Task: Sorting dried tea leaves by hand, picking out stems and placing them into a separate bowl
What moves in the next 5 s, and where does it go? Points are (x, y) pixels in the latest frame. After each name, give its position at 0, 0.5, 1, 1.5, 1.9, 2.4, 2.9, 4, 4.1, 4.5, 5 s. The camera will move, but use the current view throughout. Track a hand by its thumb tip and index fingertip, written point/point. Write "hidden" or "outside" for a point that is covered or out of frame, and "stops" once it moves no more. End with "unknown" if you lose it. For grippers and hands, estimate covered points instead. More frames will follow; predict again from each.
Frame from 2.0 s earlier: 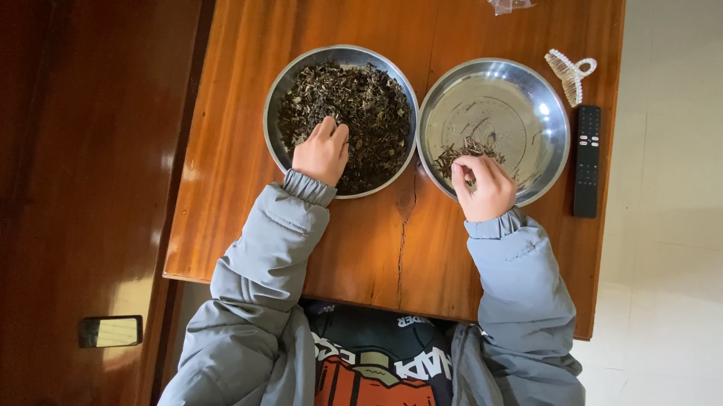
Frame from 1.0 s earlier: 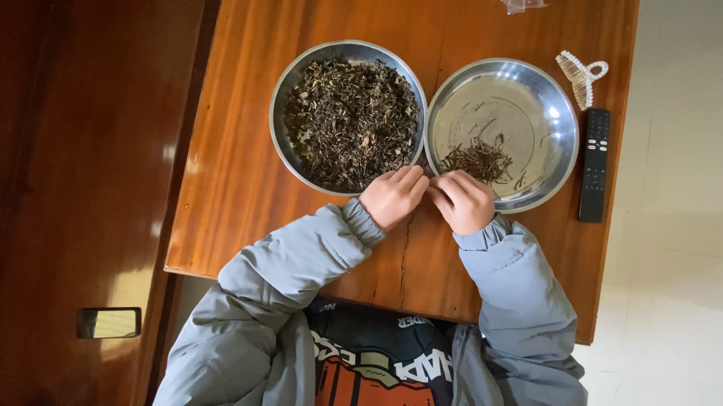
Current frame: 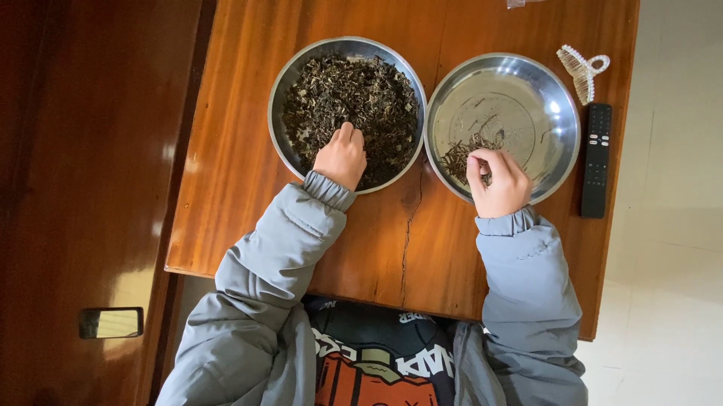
small bunch of tea stems: (485, 173) (482, 174) (481, 174) (480, 175) (480, 176) (466, 178) (496, 170) (517, 170) (520, 170) (521, 168) (508, 171)
left hand: (364, 156)/(357, 149) (363, 150)/(357, 144) (366, 133)/(356, 128) (366, 129)/(359, 126) (364, 125)/(363, 124) (419, 155)/(418, 153) (470, 157)/(466, 152) (476, 167)/(481, 160) (477, 167)/(483, 158) (463, 157)/(473, 150) (356, 143)/(343, 135)
right hand: (473, 155)/(472, 157) (473, 155)/(471, 158) (472, 155)/(470, 159) (470, 156)/(469, 159) (470, 157)/(468, 160) (452, 166)/(453, 165) (482, 153)/(477, 156) (501, 149)/(506, 150) (502, 147)/(507, 149) (506, 144)/(505, 150) (492, 148)/(494, 151)

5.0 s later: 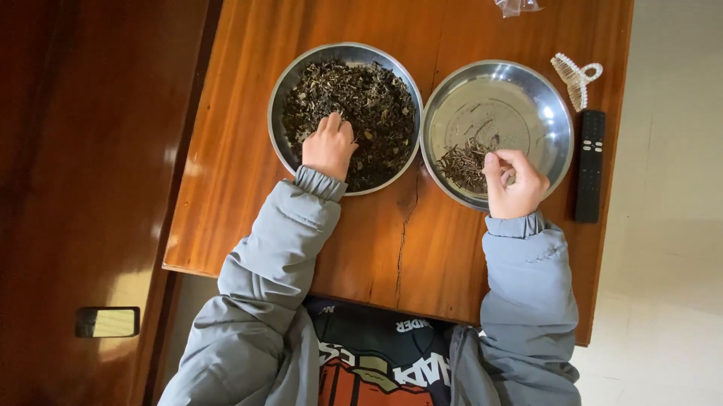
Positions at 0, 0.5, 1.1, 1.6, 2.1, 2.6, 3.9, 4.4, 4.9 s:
small bunch of tea stems: (507, 176) (489, 180) (472, 186) (490, 171) (487, 177) (486, 178) (481, 178) (478, 179) (446, 195)
left hand: (357, 147)/(345, 139) (380, 150)/(379, 139) (429, 170)/(427, 171) (328, 152)/(310, 137) (328, 142)/(321, 133) (350, 146)/(339, 140) (341, 133)/(339, 135) (353, 134)/(335, 138) (422, 182)/(411, 182)
right hand: (491, 153)/(493, 156) (467, 163)/(471, 164) (453, 168)/(453, 174) (478, 155)/(477, 153) (476, 160)/(471, 163) (474, 160)/(471, 163) (468, 162)/(467, 165) (464, 164)/(465, 165) (424, 187)/(431, 181)

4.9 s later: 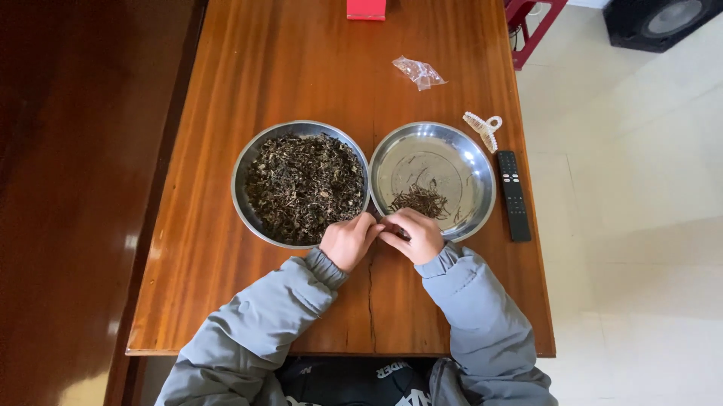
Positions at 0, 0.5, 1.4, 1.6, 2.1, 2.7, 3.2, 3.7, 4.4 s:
small bunch of tea stems: (399, 232) (411, 226) (428, 213) (428, 214) (418, 216) (416, 221) (428, 215) (424, 214) (420, 217)
left hand: (378, 225)/(369, 227) (358, 216)/(351, 220) (293, 209)/(283, 204) (294, 206)/(284, 204) (325, 206)/(327, 209) (374, 209)/(369, 213) (302, 205)/(298, 197) (296, 202)/(297, 195) (305, 201)/(300, 201)
right hand: (379, 229)/(384, 223) (399, 212)/(400, 221) (413, 201)/(418, 207) (413, 201)/(417, 208) (399, 206)/(406, 210) (401, 207)/(405, 217) (413, 201)/(421, 214) (411, 203)/(418, 212) (406, 205)/(416, 217)

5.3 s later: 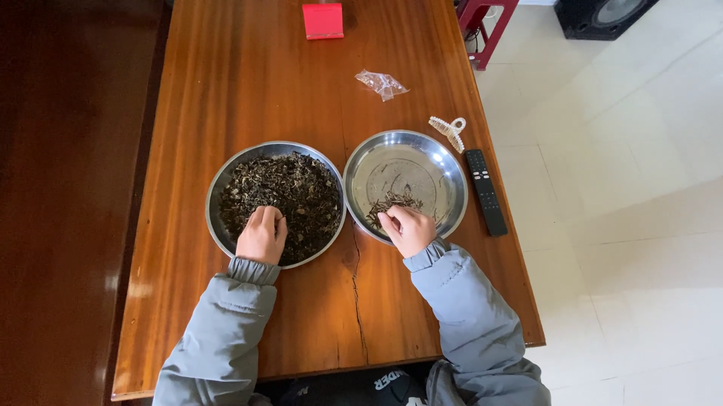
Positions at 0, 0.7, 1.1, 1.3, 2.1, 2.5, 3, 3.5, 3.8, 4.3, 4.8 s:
small bunch of tea stems: (395, 222) (390, 225) (386, 231) (383, 232) (386, 230) (388, 228) (398, 221) stops
left hand: (283, 219)/(278, 221) (281, 216)/(276, 218) (326, 228)/(323, 230) (359, 232)/(352, 234) (365, 230)/(363, 227) (362, 229)/(365, 226) (311, 211)/(308, 208) (277, 221)/(277, 213) (248, 186)/(244, 185) (256, 179)/(252, 173) (258, 178)/(255, 171)
right hand: (381, 214)/(392, 224) (378, 217)/(387, 225) (371, 222)/(377, 228) (367, 226)/(370, 227) (369, 226)/(370, 224) (373, 223)/(373, 222) (386, 211)/(387, 217) (390, 206)/(398, 217) (387, 205)/(396, 217) stops

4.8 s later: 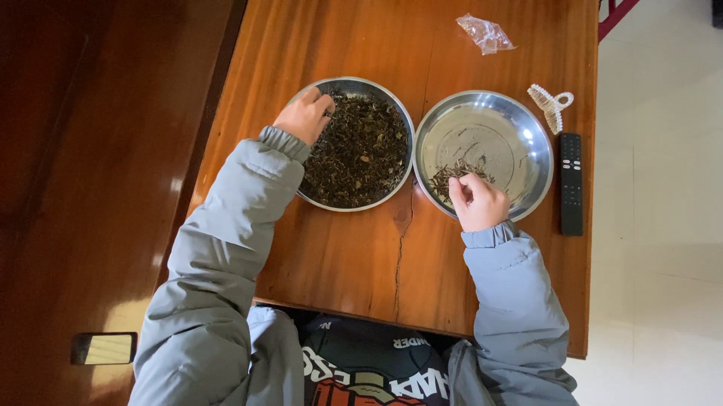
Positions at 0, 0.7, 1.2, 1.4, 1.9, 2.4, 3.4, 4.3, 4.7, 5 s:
small bunch of tea stems: (467, 192) (465, 192) (461, 194) (460, 194) (443, 207) (434, 213) (441, 207) (440, 211) (467, 197) (478, 192)
thin brown tea stem: hidden hidden hidden hidden hidden hidden hidden hidden (385, 166) (362, 159)
left hand: (327, 119)/(327, 110) (330, 124)/(329, 115) (332, 134)/(331, 134) (336, 135)/(334, 136) (399, 191)/(389, 195) (409, 205)/(402, 205) (409, 200)/(415, 199) (414, 203)/(417, 202) (379, 168)/(383, 166) (359, 152)/(351, 154)
right hand: (453, 178)/(460, 192) (451, 180)/(459, 192) (449, 181)/(457, 193) (449, 182)/(456, 194) (425, 196)/(433, 197) (420, 201)/(418, 203) (420, 199)/(419, 195) (420, 202)/(417, 201) (449, 184)/(446, 187) (469, 176)/(466, 182)

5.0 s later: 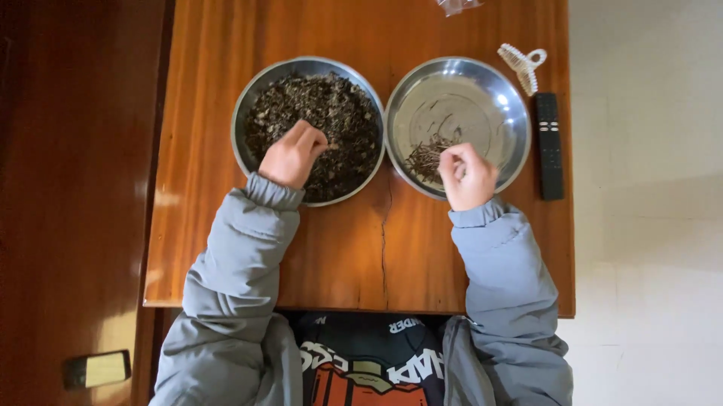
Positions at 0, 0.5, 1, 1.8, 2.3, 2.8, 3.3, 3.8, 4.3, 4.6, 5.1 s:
small bunch of tea stems: (459, 168) (458, 170) (450, 172) (447, 173) (446, 172) (415, 192) (414, 196) (428, 190) (411, 199) (415, 195) (421, 168)
left hand: (327, 139)/(319, 142) (324, 154)/(313, 150) (327, 160)/(318, 155) (321, 150)/(320, 147) (324, 146)/(317, 150) (380, 178)/(379, 178) (391, 187)/(390, 183) (390, 186)/(386, 183) (391, 190)/(386, 188) (393, 187)/(385, 184) (329, 168)/(317, 158)
right hand: (447, 152)/(445, 159) (443, 151)/(453, 169) (435, 155)/(445, 172) (432, 154)/(442, 170) (431, 158)/(440, 170) (401, 182)/(403, 183) (394, 189)/(392, 187) (418, 173)/(416, 181) (394, 188)/(399, 193) (404, 181)/(407, 189) (411, 156)/(413, 159)

